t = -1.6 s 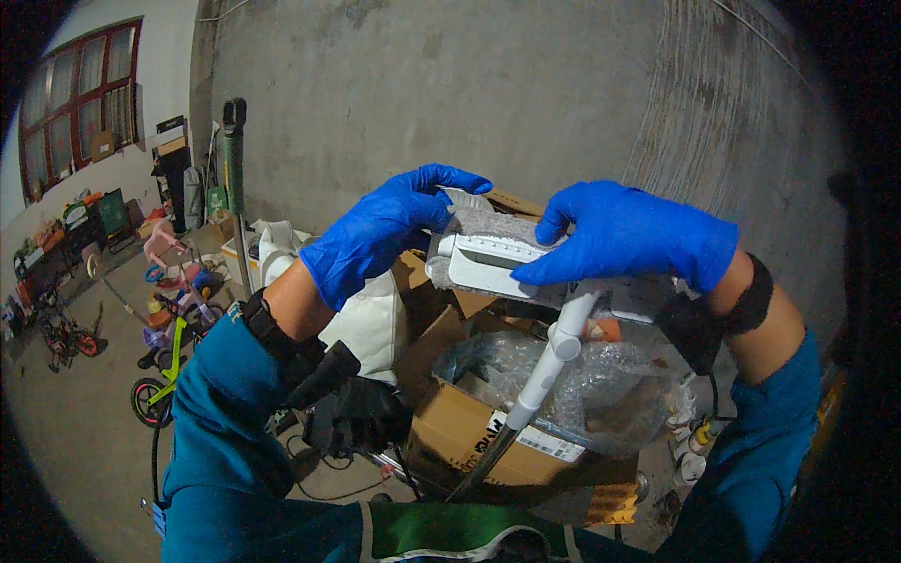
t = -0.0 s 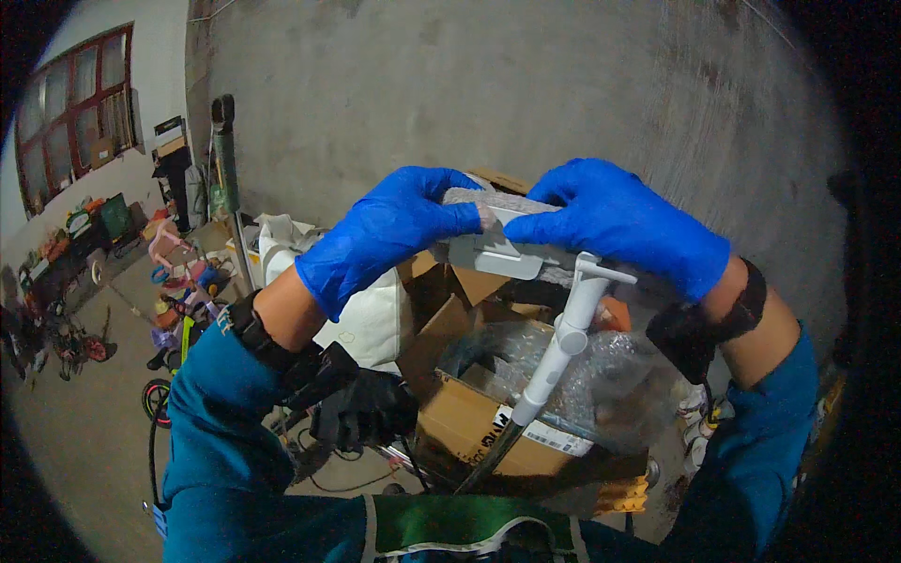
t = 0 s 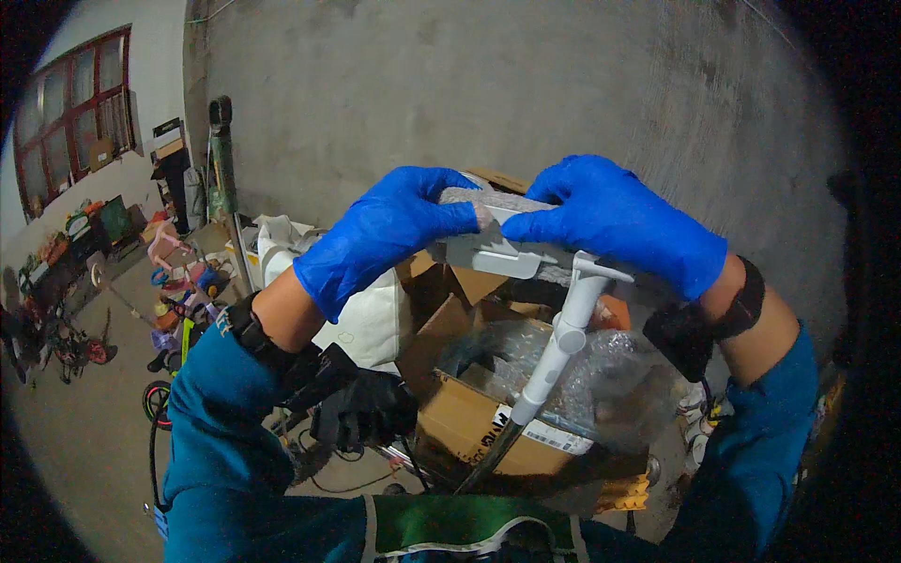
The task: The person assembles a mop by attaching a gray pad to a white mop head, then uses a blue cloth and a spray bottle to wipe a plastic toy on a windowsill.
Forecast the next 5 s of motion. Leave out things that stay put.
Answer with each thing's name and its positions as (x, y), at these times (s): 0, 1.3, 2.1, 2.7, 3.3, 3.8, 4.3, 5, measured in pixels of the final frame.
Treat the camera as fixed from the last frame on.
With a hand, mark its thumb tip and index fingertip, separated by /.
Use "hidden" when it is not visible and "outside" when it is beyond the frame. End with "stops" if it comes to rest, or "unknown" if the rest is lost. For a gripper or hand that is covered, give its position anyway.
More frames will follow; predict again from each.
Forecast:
white flat mop with gray pad: (580, 296) (561, 290) (555, 282) (558, 287) (560, 283) (564, 282) (563, 284) (582, 285)
left hand: (481, 213)/(473, 203) (464, 196)/(461, 193) (635, 283)/(611, 249) (642, 271)/(615, 243) (639, 258)/(620, 226) (642, 262)/(625, 247) (579, 119)/(571, 116) (446, 191)/(466, 194)
right hand: (516, 231)/(539, 222) (672, 241)/(650, 238) (648, 299)/(630, 298) (682, 269)/(663, 259) (680, 269)/(664, 255) (683, 254)/(667, 259) (691, 257)/(682, 237) (682, 276)/(664, 264)

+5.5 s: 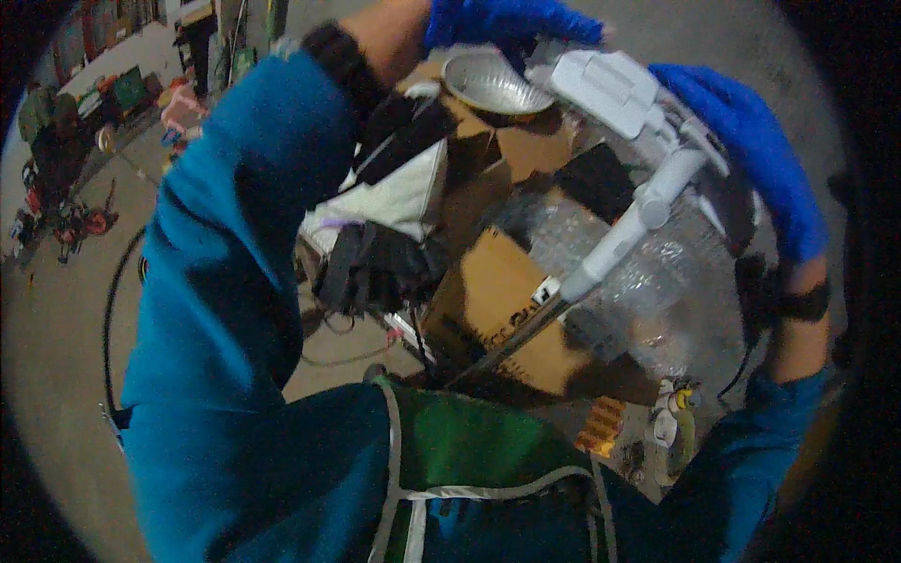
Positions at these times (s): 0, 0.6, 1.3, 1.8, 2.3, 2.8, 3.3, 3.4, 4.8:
white flat mop with gray pad: (673, 176) (673, 177) (675, 182) (692, 215) (733, 315) (743, 331) (721, 308) (720, 303) (658, 201)
left hand: (596, 36)/(583, 51) (609, 30)/(579, 54) (619, 31)/(593, 61) (489, 89)/(485, 95) (495, 122)/(494, 123) (488, 77)/(486, 78) (493, 108)/(493, 105) (494, 104)/(497, 97) (611, 67)/(570, 75)
right hand: (691, 89)/(666, 76) (629, 65)/(618, 75) (645, 73)/(631, 69) (761, 91)/(753, 94) (826, 260)/(816, 256) (817, 286)/(809, 286) (819, 264)/(810, 258) (819, 257)/(810, 249) (614, 81)/(637, 114)

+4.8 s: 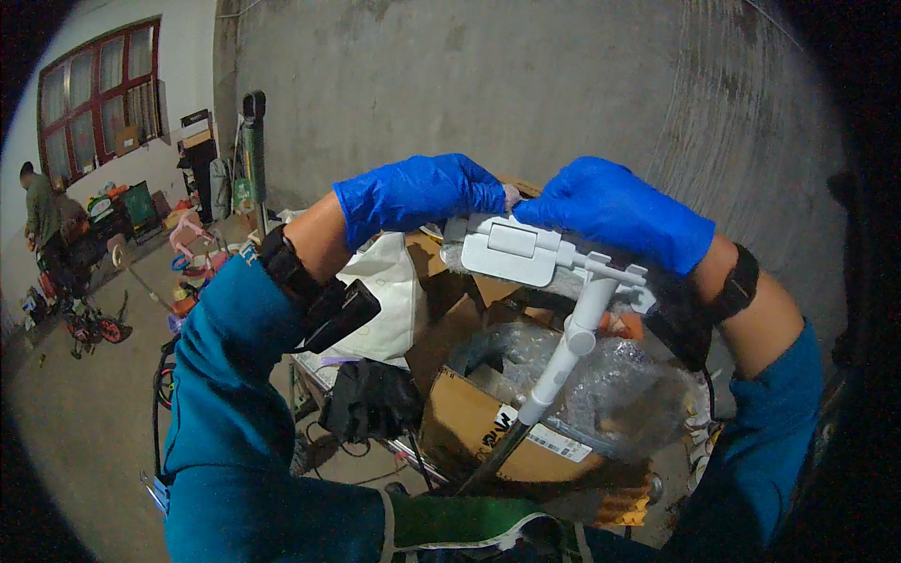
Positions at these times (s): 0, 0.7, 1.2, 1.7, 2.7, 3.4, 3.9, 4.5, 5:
white flat mop with gray pad: (590, 307) (579, 292) (572, 284) (565, 281) (560, 279) (526, 358) (355, 400) (334, 394) (173, 487)
left hand: (520, 204)/(498, 213) (474, 223)/(502, 244) (466, 235)/(522, 261) (529, 245)/(543, 262) (481, 231)/(516, 239) (536, 340)/(566, 365) (320, 360)/(382, 414) (160, 537)/(143, 493) unknown
right hand: (524, 217)/(562, 230) (703, 197)/(678, 209) (636, 331)/(613, 337) (624, 278)/(599, 299) (662, 303)/(661, 286) (691, 385)/(686, 366) (361, 504)/(362, 461) (312, 482)/(320, 491) (217, 557)/(230, 559)

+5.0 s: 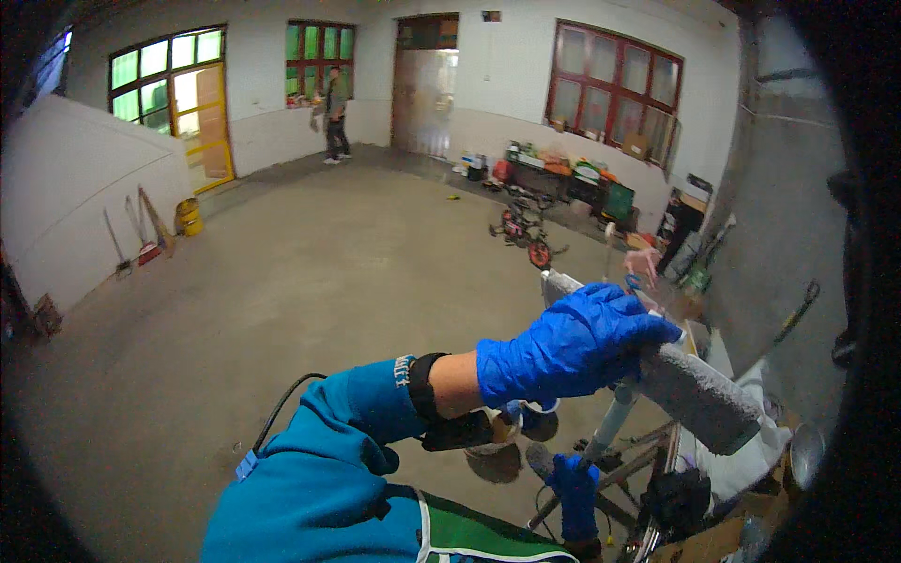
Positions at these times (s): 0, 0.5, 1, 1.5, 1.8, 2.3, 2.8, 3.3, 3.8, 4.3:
white flat mop with gray pad: (621, 408) (569, 279) (494, 214) (429, 164) (442, 166) (601, 229) hidden hidden hidden hidden
left hand: (631, 368)/(672, 327) (435, 250)/(433, 217) (432, 303)/(435, 273) (421, 174)/(432, 170) (414, 174)/(427, 174) (427, 202)/(441, 216) (484, 320)/(489, 332) (539, 344)/(540, 354) (550, 342)/(550, 351) (520, 357)/(521, 363)
right hand: (565, 456)/(565, 466) (527, 358)/(531, 370) (452, 295)/(457, 306) (397, 245)/(391, 260) (393, 240)/(385, 243) (537, 272)/(520, 278) (747, 489)/(726, 486) (767, 504)/(752, 504) (726, 534)/(715, 549) (705, 560)/outside

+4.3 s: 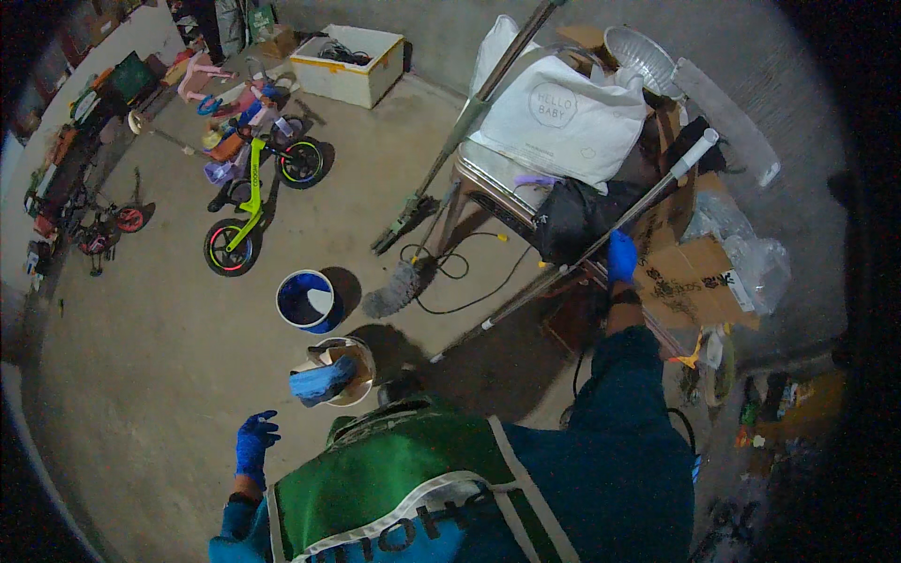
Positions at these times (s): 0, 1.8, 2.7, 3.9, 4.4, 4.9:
white flat mop with gray pad: (695, 152) (687, 156) (687, 156) (668, 151) stops
blue cloth: (322, 380) (312, 379) (286, 414) (291, 418) (285, 425) (255, 409)
left hand: (266, 421)/(272, 416) (288, 506)/(292, 500) (280, 415)/(285, 398) (288, 412)/(293, 399) (285, 407)/(295, 402) (247, 408)/(257, 393)
right hand: (611, 234)/(607, 237) (340, 368)/(339, 364) (461, 321)/(462, 312) (549, 290)/(556, 289) (537, 292)/(543, 293) (512, 342)/(516, 334)

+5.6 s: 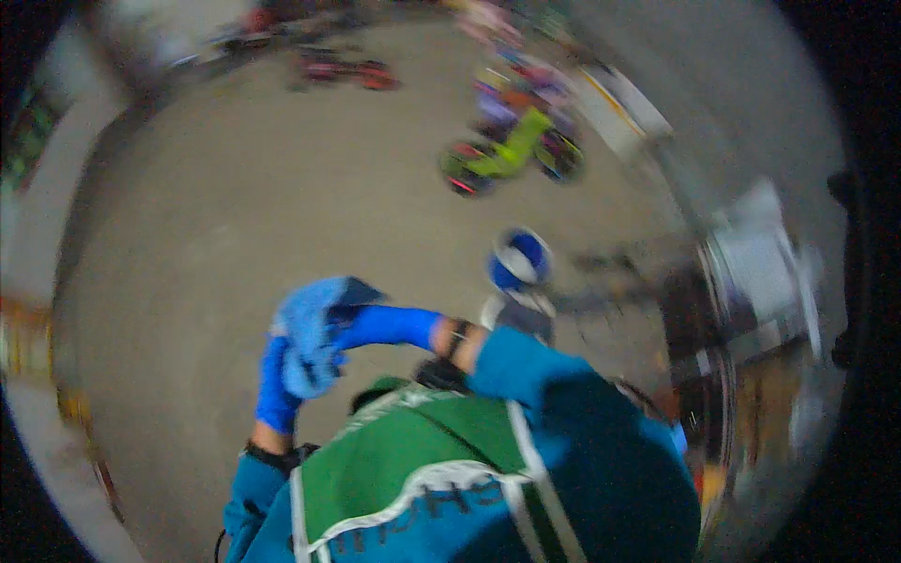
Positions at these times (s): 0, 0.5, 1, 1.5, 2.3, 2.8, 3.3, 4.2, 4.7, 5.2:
blue cloth: (313, 332) (210, 313) (160, 230) (100, 230) (84, 201) (98, 209) (97, 200) (79, 133) (91, 109) (100, 87)
left hand: (288, 327)/(327, 323) (179, 325)/(193, 314) (159, 247)/(170, 239) (94, 224)/(96, 222) (75, 206)/(81, 205) (88, 218)/(97, 221) (82, 208)/(85, 206) (84, 140)/(87, 134) (89, 121)/(91, 121) (95, 104)/(98, 102)
right hand: (334, 344)/(313, 327) (202, 294)/(203, 293) (145, 220)/(136, 218) (94, 208)/(99, 216) (83, 181)/(84, 186) (88, 188)/(90, 190) (98, 177)/(100, 182) (73, 141)/(74, 140) (84, 115)/(86, 112) (92, 87)/(94, 89)

